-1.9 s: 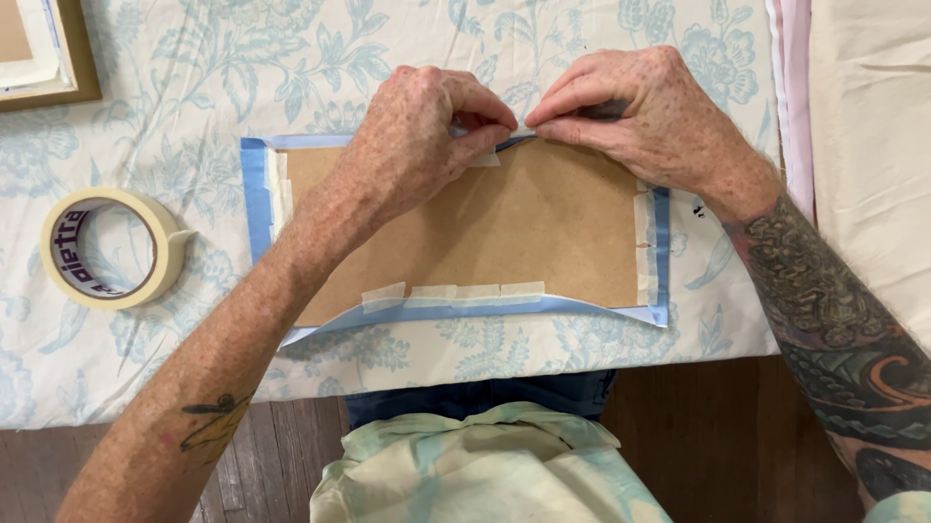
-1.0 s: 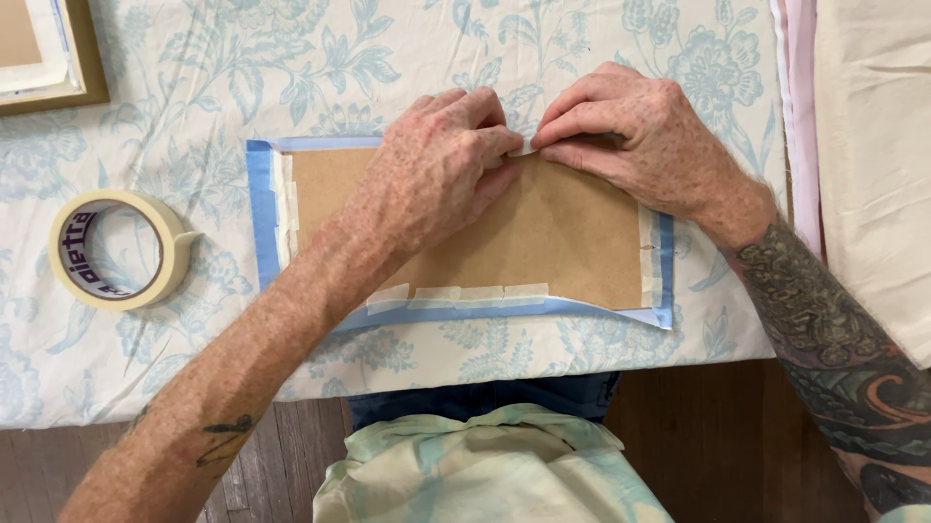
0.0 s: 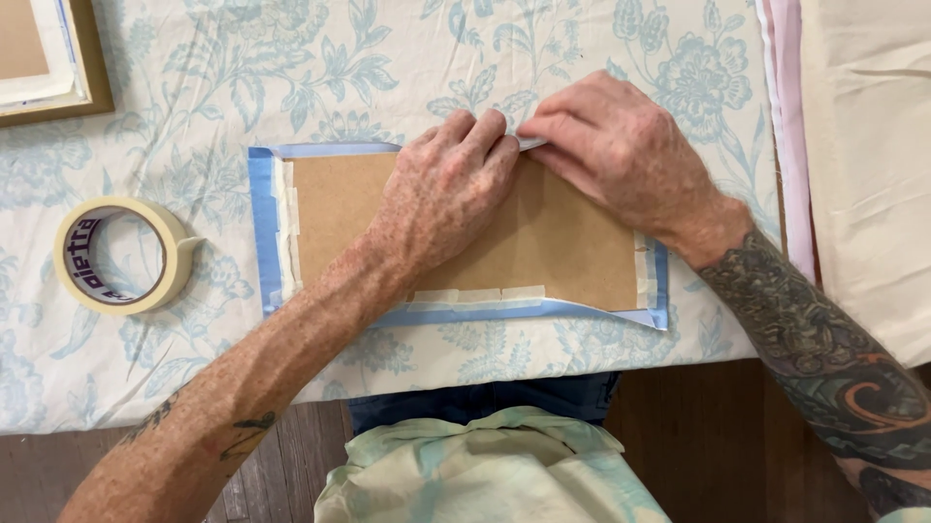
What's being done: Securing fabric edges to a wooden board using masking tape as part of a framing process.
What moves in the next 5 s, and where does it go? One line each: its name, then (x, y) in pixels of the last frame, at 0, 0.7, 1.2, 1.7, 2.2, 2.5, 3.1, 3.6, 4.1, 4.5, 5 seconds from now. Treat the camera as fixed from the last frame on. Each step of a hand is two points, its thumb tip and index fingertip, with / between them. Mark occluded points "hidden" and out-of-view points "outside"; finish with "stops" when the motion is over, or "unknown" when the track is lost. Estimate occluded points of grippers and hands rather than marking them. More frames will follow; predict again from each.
roll of masking tape: (124, 256) (124, 256) (124, 256) (124, 256) (124, 256) (124, 256) (124, 256) (124, 256) (124, 256) (124, 256) (100, 256)
short strip of masking tape: (529, 142) (518, 153) (519, 157) (519, 159) (519, 166) (525, 163) (533, 160) (529, 161) (514, 159) stops
left hand: (498, 147)/(495, 153) (493, 148)/(489, 172) (501, 149)/(486, 174) (483, 149)/(488, 174) (486, 168)/(489, 172) (501, 195)/(495, 180) (541, 247)/(517, 156) (541, 245)/(507, 172) (530, 255)/(503, 179) (418, 285)/(416, 229) (186, 308)/(141, 238)
right hand: (532, 152)/(529, 123) (532, 145)/(535, 149) (534, 150)/(530, 152) (542, 146)/(532, 153) (543, 172)/(533, 162) (550, 193)/(553, 168) (560, 199)/(548, 145) (558, 204)/(561, 165) (555, 212)/(523, 144) (545, 199)/(508, 141) (199, 281)/(131, 215)

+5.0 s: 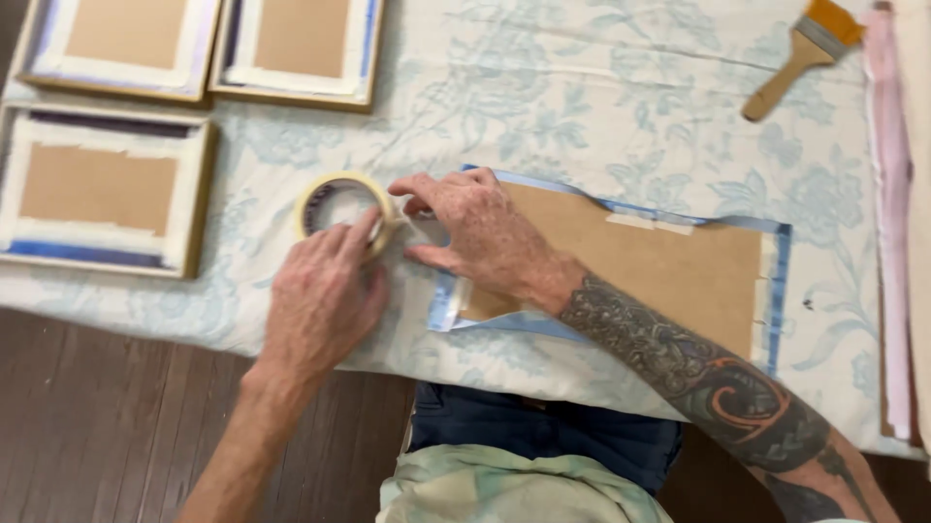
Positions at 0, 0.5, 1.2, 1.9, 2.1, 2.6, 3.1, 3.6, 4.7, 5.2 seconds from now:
roll of masking tape: (343, 216) (339, 210) (346, 201) (351, 177) stops
short strip of masking tape: hidden (395, 230) (407, 209) (579, 203) (641, 169) (656, 156) (628, 200) (599, 188) (605, 197) (608, 191)
left hand: (376, 276)/(377, 211) (373, 250)/(392, 203) (402, 211)/(405, 204) (493, 205)/(496, 151) (549, 182)/(570, 161) (572, 192)/(563, 198) (566, 208)/(558, 212) (565, 207)/(570, 182) (585, 191)/(574, 194) (574, 213)/(570, 214)
right hand: (406, 255)/(389, 192) (413, 234)/(389, 205) (408, 211)/(406, 207) (577, 216)/(591, 143) (661, 168)/(685, 154) (661, 176)/(662, 160) (635, 196)/(630, 181) (619, 189)/(627, 172) (621, 194)/(616, 188) (628, 195)/(628, 185)

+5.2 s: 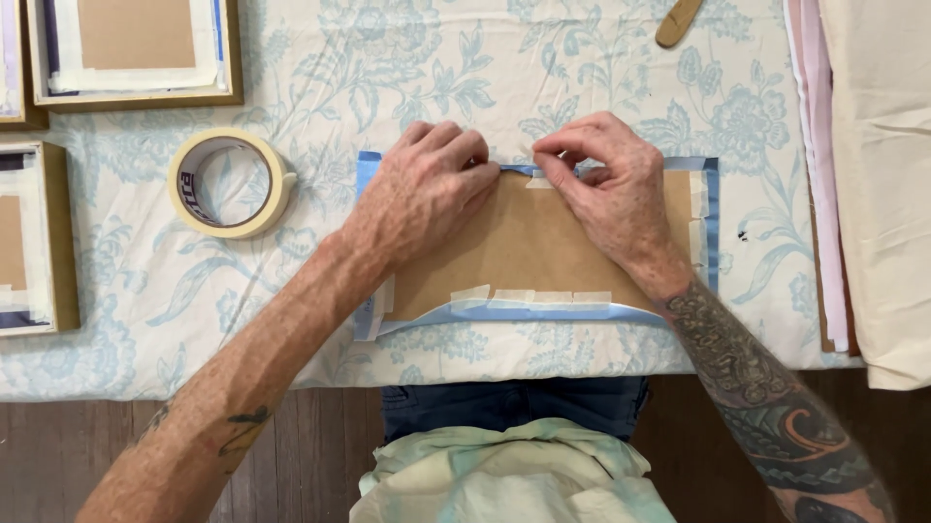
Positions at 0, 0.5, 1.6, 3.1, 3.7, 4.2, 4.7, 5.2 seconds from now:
short strip of masking tape: (516, 151) (508, 155) (506, 169) stops
left hand: (490, 179)/(487, 181) (492, 185)/(485, 179) (491, 183)/(503, 151) (491, 166)/(479, 170) (488, 164)/(474, 176) (494, 172)/(483, 177) (493, 179)/(491, 169) (496, 168)/(492, 164)
right hand: (538, 152)/(536, 141) (526, 149)/(517, 144) (526, 175)/(514, 170) (528, 164)/(520, 153) (526, 174)/(517, 164) (528, 183)/(515, 161) (521, 184)/(517, 156) (511, 175)/(515, 161)

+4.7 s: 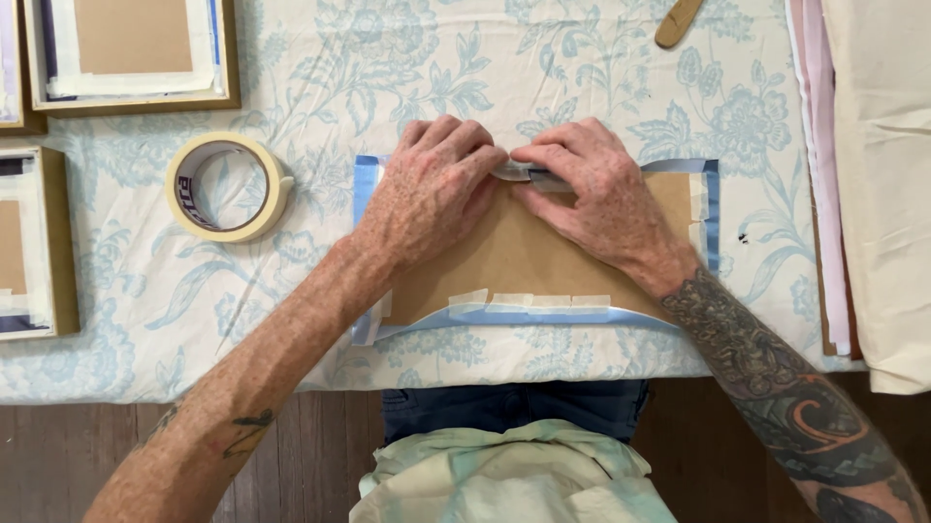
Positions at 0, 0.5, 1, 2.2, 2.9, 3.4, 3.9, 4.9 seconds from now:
left hand: (493, 180)/(491, 171) (496, 169)/(491, 165) (500, 167)/(497, 169) (496, 171)/(498, 179) (497, 172)/(496, 183) (498, 177)/(496, 183) (504, 192)/(500, 186) (513, 223)/(507, 175)
right hand: (521, 186)/(517, 157) (511, 176)/(514, 162) (522, 170)/(524, 166) (522, 174)/(524, 169) (523, 173)/(529, 178) (526, 174)/(528, 178) (532, 180)/(536, 183) (541, 202)/(533, 167)

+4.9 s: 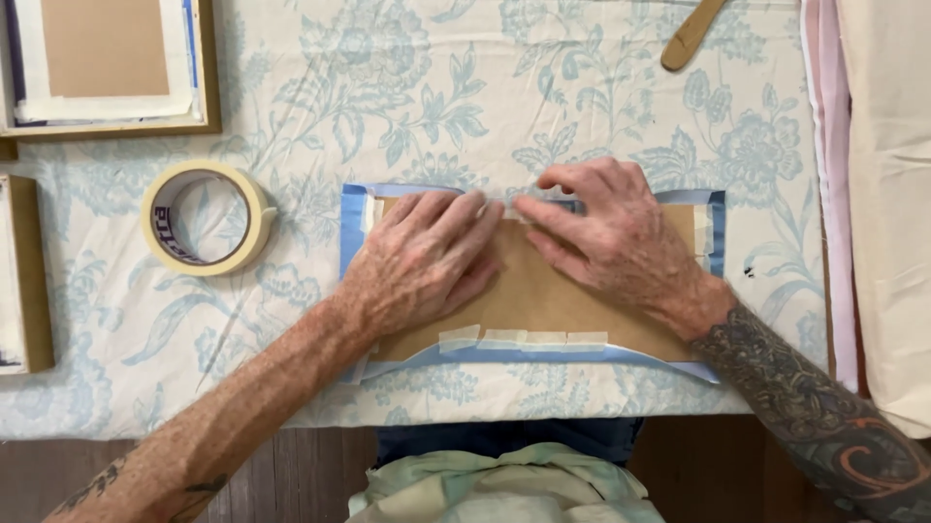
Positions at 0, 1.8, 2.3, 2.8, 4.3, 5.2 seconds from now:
wooden board wrapped in blue fabric: (532, 283) hidden hidden (572, 99) (520, 270) (520, 270)
roll of masking tape: (207, 216) (207, 216) (207, 216) (207, 216) (207, 216) (220, 299)
short strip of masking tape: (503, 209) hidden hidden hidden hidden (489, 194)
right hand: (532, 233)/(524, 196) outside/(928, 264) outside/(912, 302) outside/(924, 323) (428, 298)/(412, 233) (329, 295)/(301, 267)

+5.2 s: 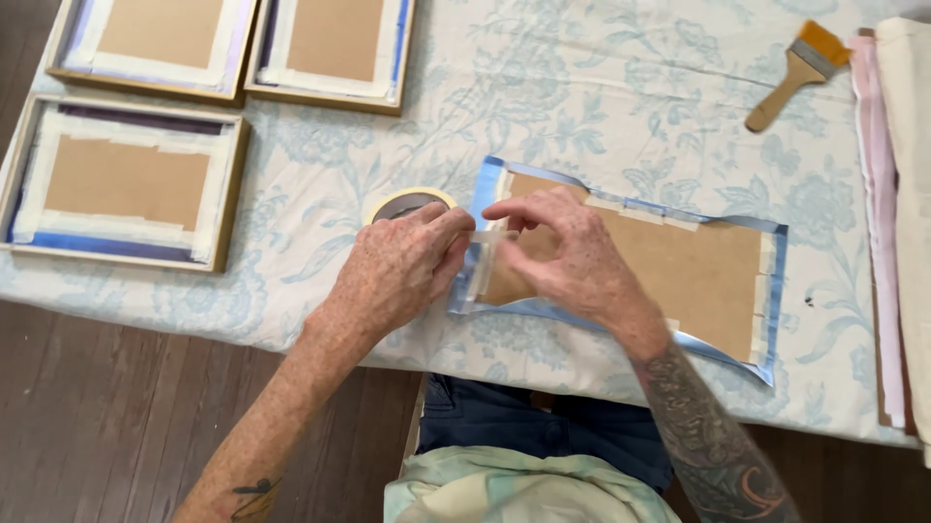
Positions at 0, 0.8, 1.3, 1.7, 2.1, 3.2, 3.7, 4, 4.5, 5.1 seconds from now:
wooden board wrapped in blue fabric: (623, 272) (623, 272) (623, 272) (623, 272) (623, 272) (617, 261) stops
roll of masking tape: (412, 230) (380, 213) (416, 218) stops
short strip of masking tape: (484, 235) (638, 323) (731, 376) (725, 358) (714, 327) (690, 327) (689, 335) (688, 337) (688, 333) (686, 329)
left hand: (463, 246)/(467, 234) (436, 223)/(434, 209) (706, 379)/(711, 345) (715, 353)/(732, 349) (692, 324)/(705, 320) (671, 337)/(689, 315) (665, 349)/(673, 330) (664, 330)/(661, 322) (669, 326)/(655, 324) (665, 320)/(665, 320)
right hand: (494, 243)/(482, 214) (546, 382)/(543, 364) (729, 386)/(743, 383) (724, 367)/(730, 348) (719, 341)/(735, 331) (693, 341)/(713, 322) (703, 346)/(706, 336) (702, 344)/(705, 339) (702, 338)/(709, 341) (702, 334)/(709, 338)

